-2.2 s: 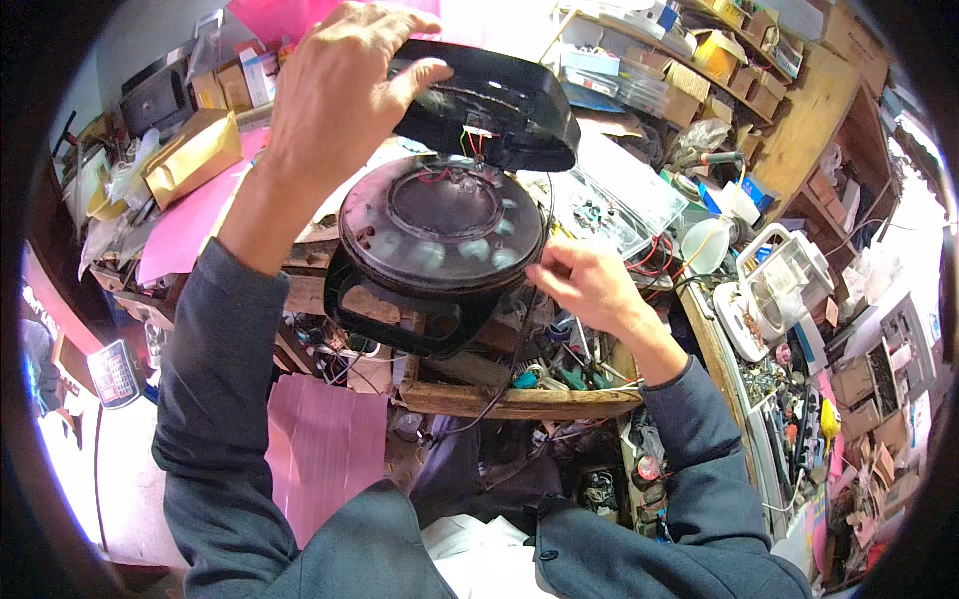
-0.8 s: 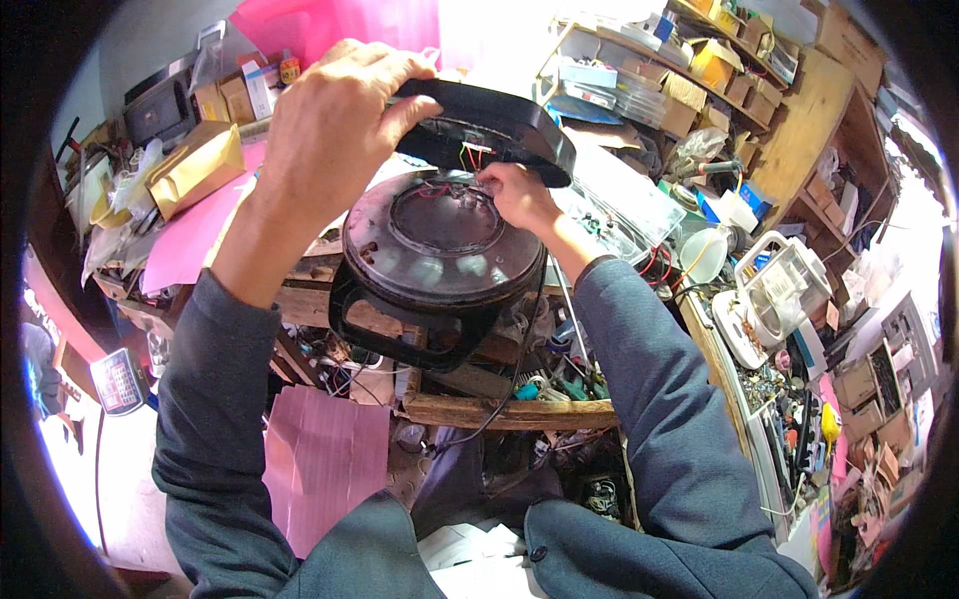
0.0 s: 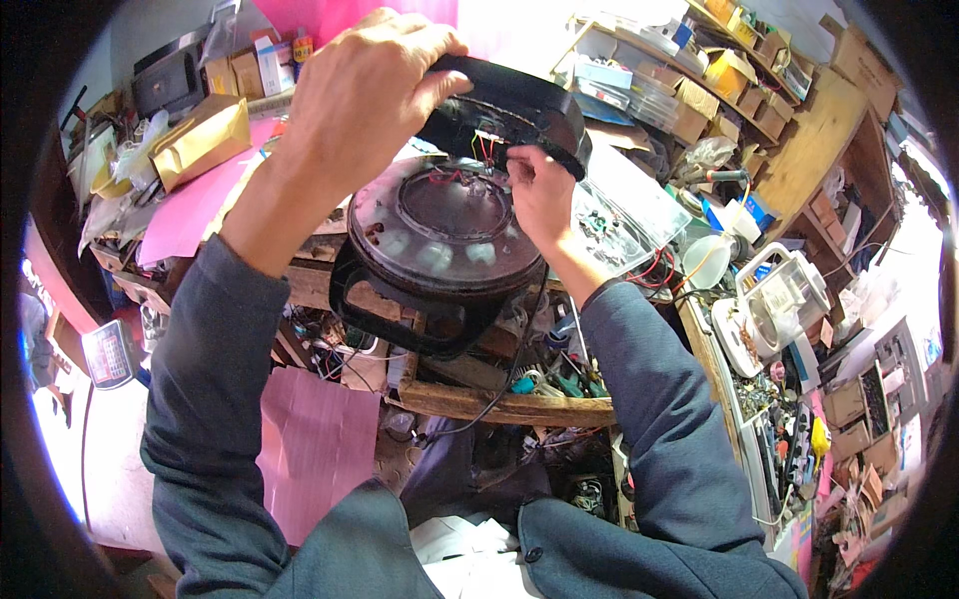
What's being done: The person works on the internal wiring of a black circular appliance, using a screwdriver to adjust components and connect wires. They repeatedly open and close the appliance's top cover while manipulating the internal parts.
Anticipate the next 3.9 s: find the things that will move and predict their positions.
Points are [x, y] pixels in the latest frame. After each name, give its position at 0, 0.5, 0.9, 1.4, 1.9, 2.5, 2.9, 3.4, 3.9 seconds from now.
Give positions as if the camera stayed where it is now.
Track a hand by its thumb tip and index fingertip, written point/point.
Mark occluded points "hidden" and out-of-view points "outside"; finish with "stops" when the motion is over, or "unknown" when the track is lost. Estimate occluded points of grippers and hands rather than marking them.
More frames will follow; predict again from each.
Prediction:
black appliance cover: [494, 109] [494, 113] [493, 117] [491, 125] [488, 120] [473, 147] [465, 155] stops
left hand: [452, 76]/[447, 46] [457, 84]/[454, 49] [459, 94]/[456, 58] [455, 104]/[455, 65] [460, 96]/[459, 54] [425, 156]/[428, 116] [428, 163]/[434, 124] stops
right hand: [513, 164]/[508, 153] [503, 162]/[502, 158] [499, 184]/[499, 180] [489, 188]/[494, 180] [504, 185]/[504, 180] [499, 181]/[502, 175] stops

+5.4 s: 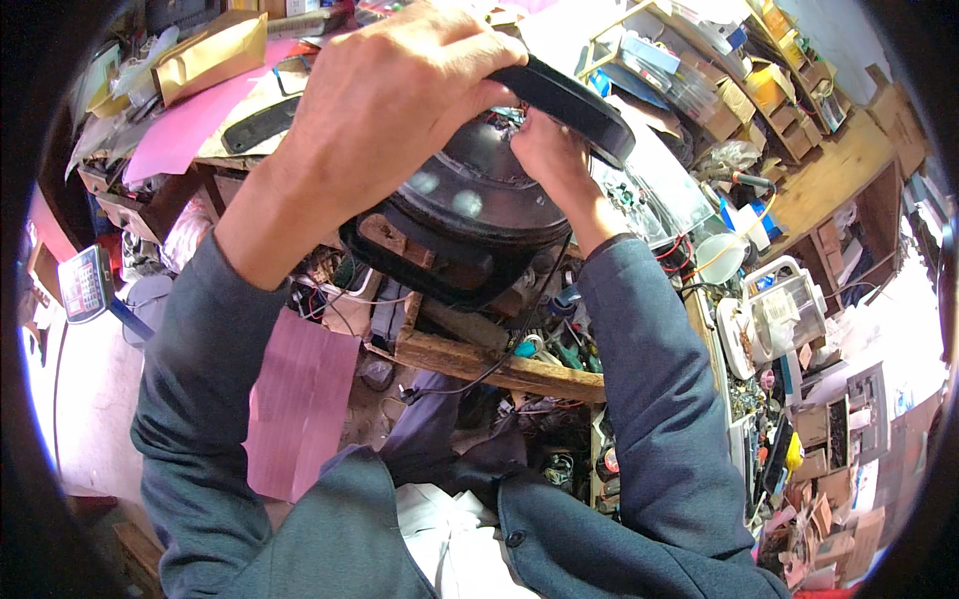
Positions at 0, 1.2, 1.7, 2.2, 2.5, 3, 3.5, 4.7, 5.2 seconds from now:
black appliance cover: [539, 91] [541, 74] [554, 75] [558, 80] [558, 80] [547, 77] [535, 87] stops
red test lead: [673, 256] [673, 256] [673, 256] [673, 256] [643, 309] stops
left hand: [495, 91]/[525, 53] [519, 88]/[506, 75] [503, 70]/[494, 64] [491, 50]/[477, 59] [491, 51]/[478, 53] [475, 53]/[470, 54] [451, 73]/[435, 76] [458, 71]/[443, 71] [456, 69]/[442, 69]
right hand: [523, 115]/[524, 101] [523, 140]/[528, 139] [519, 144]/[529, 137] [614, 201]/[609, 187] [637, 245]/[649, 244] [656, 226]/[668, 225] [645, 210]/[670, 170] [659, 200]/[682, 156] [658, 164]/[677, 137]

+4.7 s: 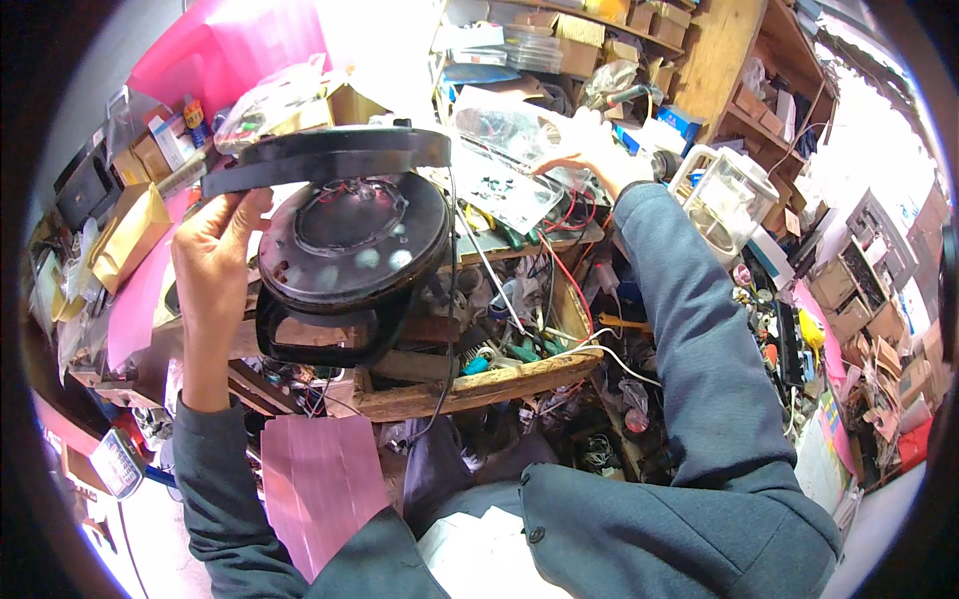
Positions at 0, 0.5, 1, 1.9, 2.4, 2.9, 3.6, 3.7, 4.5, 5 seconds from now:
black appliance cover: [333, 156] [335, 154] [330, 181] [334, 183] [331, 185] [330, 187] [322, 181] [319, 175] [330, 165] [322, 144]
clear plastic parts box: [512, 159] [511, 161] [493, 184] [517, 120] [530, 102] [553, 124] [565, 138] [560, 145] [566, 151] [566, 151]
left hand: [261, 192]/[262, 190] [260, 191]/[263, 188] [257, 229]/[258, 223] [271, 242]/[272, 239] [277, 250]/[274, 246] [276, 251]/[275, 246] [270, 222]/[272, 221] [269, 218]/[272, 220] [256, 209]/[259, 207] [270, 164]/[269, 173]
right hand: [543, 166]/[545, 113] [519, 136]/[529, 100] [488, 182]/[503, 153] [548, 161]/[550, 124] [560, 137]/[568, 112] [571, 151]/[577, 143] [579, 165]/[586, 159] [575, 169]/[586, 160] [465, 212]/[464, 206] [453, 210]/[459, 204]

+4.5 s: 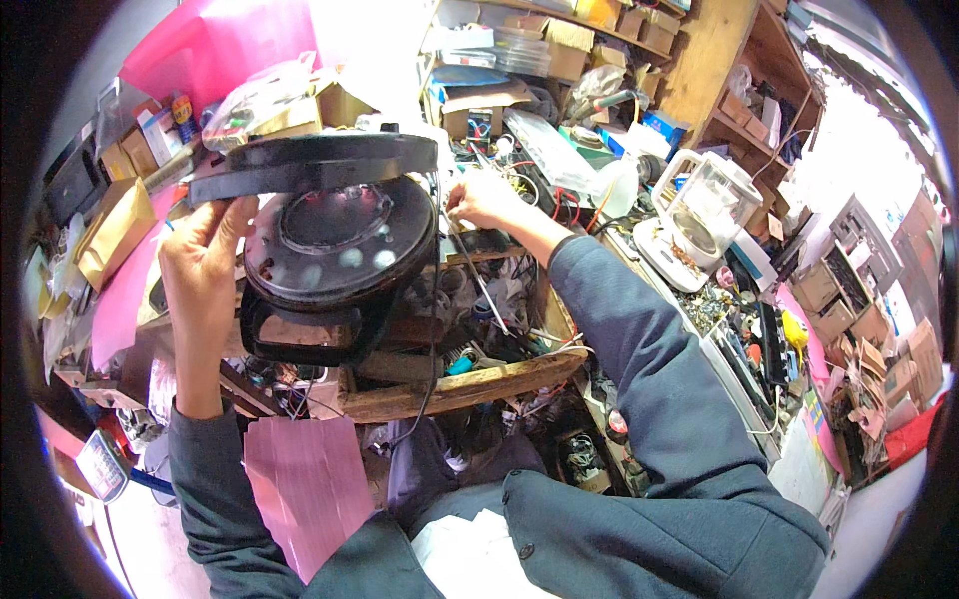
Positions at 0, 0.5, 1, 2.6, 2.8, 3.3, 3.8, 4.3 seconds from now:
black appliance cover: [321, 162] [313, 140] [327, 129] [312, 131] [314, 126] [303, 129] [302, 134] [319, 128]
small metal cutting pliers: hidden hidden [471, 179] [379, 184] [370, 182] [370, 187] [393, 193] [420, 195]
left hand: [245, 204]/[248, 202] [261, 158]/[260, 168] [271, 149]/[265, 164] [293, 150]/[293, 151] [300, 142]/[296, 143] [308, 137]/[292, 163] [304, 141]/[289, 163] [305, 139]/[293, 153]
right hand: [451, 213]/[450, 207] [440, 210]/[446, 205] [460, 188]/[467, 184] [372, 171]/[386, 191] [362, 169]/[373, 189] [365, 170]/[373, 185] [387, 182]/[398, 194] [410, 184]/[419, 197]

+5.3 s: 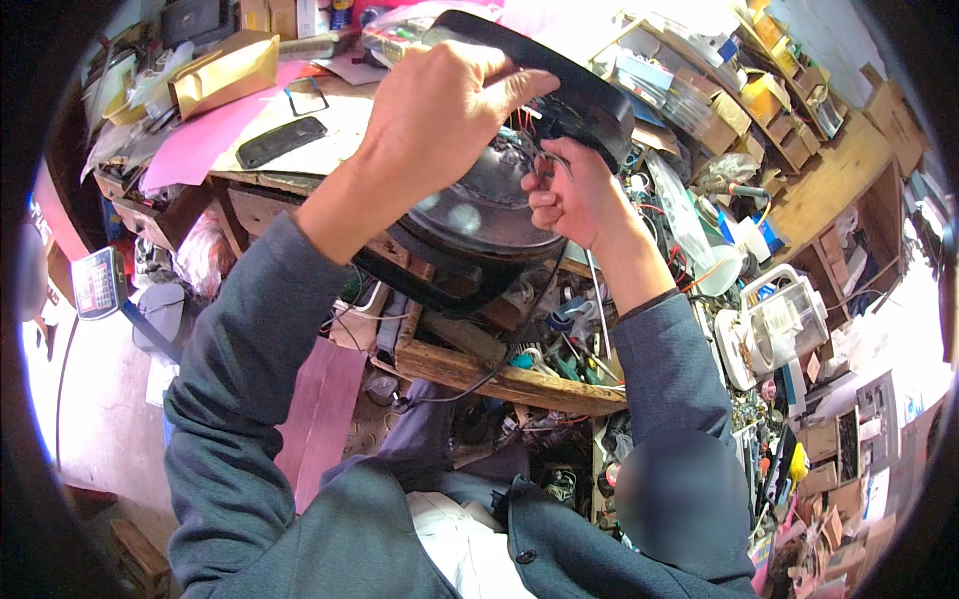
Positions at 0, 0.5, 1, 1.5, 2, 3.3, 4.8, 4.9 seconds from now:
black appliance cover: [536, 72] [539, 70] [539, 67] [539, 67] [541, 64] [544, 67] [550, 88] [552, 87]
small metal cutting pliers: [542, 163] [539, 167] [549, 164] [545, 169] [534, 183] [516, 171] [524, 178] [535, 182]
left hand: [547, 85]/[500, 100] [546, 87]/[507, 92] [548, 86]/[505, 92] [547, 86]/[505, 97] [547, 82]/[504, 95] [553, 83]/[516, 91] [540, 82]/[528, 79] [540, 84]/[520, 84]
right hand: [543, 144]/[541, 165] [540, 155]/[542, 170] [551, 159]/[567, 180] [545, 164]/[565, 185] [548, 166]/[538, 191] [516, 148]/[528, 165] [522, 161]/[536, 180] [538, 172]/[552, 195]

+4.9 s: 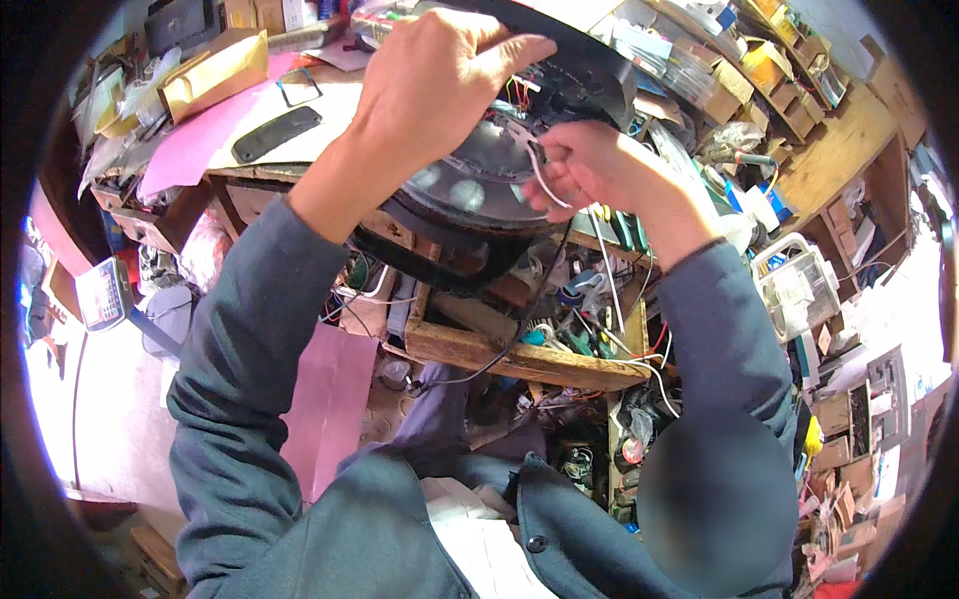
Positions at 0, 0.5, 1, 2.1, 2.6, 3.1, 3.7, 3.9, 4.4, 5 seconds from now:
black appliance cover: [545, 54] [534, 52] [533, 48] [518, 58] stops
small metal cutting pliers: [535, 154] [632, 197] hidden hidden hidden hidden hidden hidden hidden hidden
left hand: [532, 51]/[512, 54] [526, 48]/[491, 54] [523, 46]/[495, 53] [515, 80]/[503, 70] [513, 86]/[506, 75] [514, 86]/[507, 74] [505, 88]/[496, 82] [508, 91]/[498, 84] [505, 94]/[492, 90] [502, 93]/[489, 94]
right hand: [538, 144]/[554, 166] [624, 210]/[632, 214] [549, 159]/[557, 155] [531, 129]/[533, 130] [530, 127]/[532, 129] [522, 120]/[527, 121] [510, 125]/[513, 122] stops

